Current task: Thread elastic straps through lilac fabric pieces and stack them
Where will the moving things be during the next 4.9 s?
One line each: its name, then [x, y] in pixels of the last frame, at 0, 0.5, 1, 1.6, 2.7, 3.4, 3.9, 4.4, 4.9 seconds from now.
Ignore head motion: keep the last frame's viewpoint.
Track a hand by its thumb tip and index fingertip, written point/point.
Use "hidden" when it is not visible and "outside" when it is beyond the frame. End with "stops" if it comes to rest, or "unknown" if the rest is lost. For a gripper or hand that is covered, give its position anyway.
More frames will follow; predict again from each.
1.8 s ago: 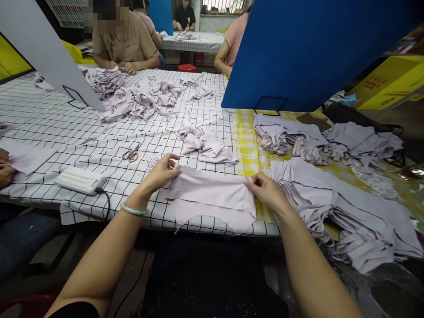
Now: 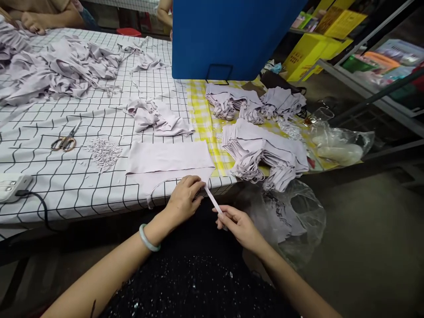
lilac fabric top with straps: [171, 164] [170, 164] [164, 161] [166, 160] [166, 157] [166, 156] [169, 160] [170, 165] [163, 168]
left hand: [200, 194]/[206, 184] [203, 194]/[209, 187] [195, 183]/[200, 178] [187, 175]/[189, 175] [181, 163]/[182, 166] [182, 164]/[182, 167] [189, 165]/[195, 153] [142, 170]/[152, 167] [148, 202]/[152, 194]
right hand: [218, 214]/[213, 212] [244, 217]/[225, 210] [198, 157]/[192, 166] [194, 177]/[196, 187] [186, 159]/[186, 167] [183, 161]/[184, 168] [197, 190]/[199, 186] [167, 213]/[166, 208] [167, 236]/[164, 242]

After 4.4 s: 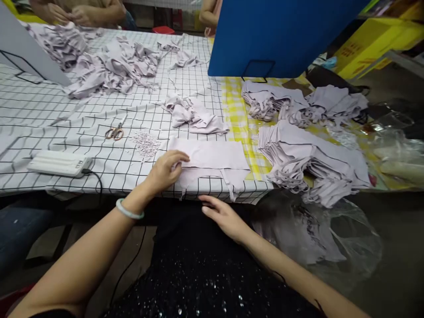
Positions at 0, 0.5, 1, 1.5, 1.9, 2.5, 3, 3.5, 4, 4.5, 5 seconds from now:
lilac fabric top with straps: [209, 161] [202, 163] [199, 155] [200, 158] [199, 160] [204, 158] [203, 156] [203, 156] [209, 160] [209, 159] [264, 149]
left hand: [181, 162]/[191, 161] [183, 193]/[187, 187] [209, 182]/[210, 180] [202, 191]/[205, 194] [190, 179]/[189, 186] [183, 162]/[185, 165] [185, 161]/[185, 164] [181, 170]/[182, 155] [177, 144]/[169, 142] [176, 146]/[173, 144] [216, 124]/[208, 124]
right hand: [202, 207]/[199, 203] [203, 229]/[199, 234] [204, 178]/[211, 185] [199, 170]/[196, 180] [191, 185]/[195, 200] [190, 166]/[187, 169] [188, 164]/[186, 169] [204, 174]/[203, 180] [241, 149]/[244, 151] [247, 146]/[248, 147] [385, 145]/[369, 141]

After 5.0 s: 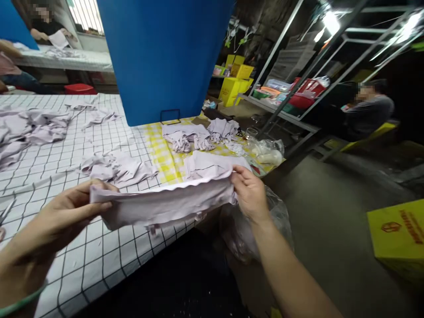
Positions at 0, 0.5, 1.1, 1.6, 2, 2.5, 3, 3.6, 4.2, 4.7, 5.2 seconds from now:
lilac fabric top with straps: [169, 201] [227, 163] [224, 164] [223, 169] stops
lilac fabric top with straps: [126, 169] [126, 169] [126, 169] [126, 169] [126, 169] [126, 169] [130, 173] [116, 182] [38, 153] [145, 217] [146, 222]
left hand: [114, 202]/[111, 200] [204, 152]/[197, 150] [207, 158]/[207, 152] [218, 180]/[216, 174] [217, 179]/[215, 181] [241, 172]/[236, 165] [130, 182]/[127, 178] [76, 181]/[92, 180] [55, 211]/[72, 199] [141, 254]/[142, 251] [105, 252]/[109, 255]
right hand: [228, 174]/[226, 169] [256, 149]/[256, 154] [243, 156]/[242, 150] [240, 159]/[238, 150] [255, 166]/[251, 165] [253, 200]/[254, 197] [146, 184]/[143, 182] [126, 217]/[125, 204] [117, 189]/[117, 185] [177, 222]/[173, 214] [176, 191]/[175, 186]

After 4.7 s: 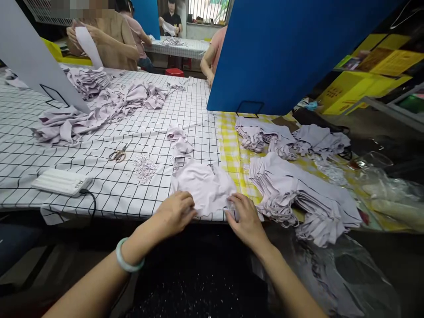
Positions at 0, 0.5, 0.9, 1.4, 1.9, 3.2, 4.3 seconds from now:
lilac fabric top with straps: [204, 187] [218, 191] [197, 191] [194, 191] [215, 185] [213, 180] [202, 199]
left hand: [197, 213]/[196, 211] [190, 195]/[190, 199] [179, 158]/[176, 158] [187, 175]/[189, 173] [176, 173]/[175, 170] [160, 181]/[167, 175] [170, 183]/[163, 179]
right hand: [229, 208]/[228, 198] [260, 177]/[260, 173] [236, 146]/[234, 142] [202, 191]/[205, 194] [255, 155]/[259, 157] [246, 176]/[247, 169] [236, 190]/[237, 185]

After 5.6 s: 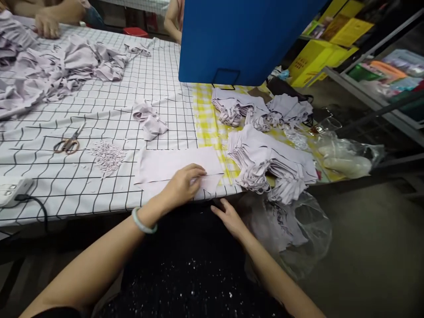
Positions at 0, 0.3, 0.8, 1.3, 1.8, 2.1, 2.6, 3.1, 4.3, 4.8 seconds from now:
lilac fabric top with straps: [179, 170] [181, 171] [182, 171] [180, 165] [178, 169] [178, 166] [177, 165] [177, 165] [176, 176] [167, 173]
left hand: [197, 178]/[205, 175] [205, 193]/[215, 193] [215, 199]/[219, 196] [202, 178]/[203, 178] [193, 177]/[198, 175] [194, 170]/[195, 174] [194, 170]/[195, 173] [194, 165]/[201, 167] [155, 212]/[163, 203] [162, 210]/[169, 205]
right hand: [212, 205]/[212, 203] [220, 218]/[217, 218] [251, 185]/[240, 179] [205, 177]/[202, 183] [206, 181]/[204, 187] [201, 173]/[198, 178] [200, 170]/[198, 174] [201, 168]/[198, 177] [166, 251]/[166, 263] [163, 185]/[158, 177]

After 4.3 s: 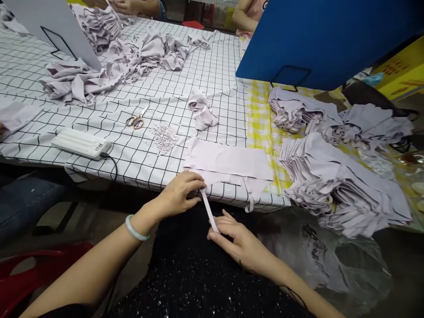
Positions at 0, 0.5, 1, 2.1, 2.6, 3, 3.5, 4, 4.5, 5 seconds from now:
lilac fabric top with straps: [229, 166] [225, 160] [227, 157] [227, 162] [225, 159] [226, 157] stops
left hand: [199, 195]/[209, 189] [205, 195]/[213, 192] [195, 173]/[198, 165] [208, 170]/[216, 168] [208, 166]/[211, 168] [208, 161]/[210, 165] stops
right hand: [210, 232]/[207, 243] [235, 168]/[223, 161] [202, 168]/[199, 182] [221, 172]/[216, 182] [216, 165]/[214, 172] [213, 165]/[211, 173] [217, 161]/[213, 166] [211, 159]/[212, 169] [214, 159]/[213, 166] [217, 161]/[213, 167]

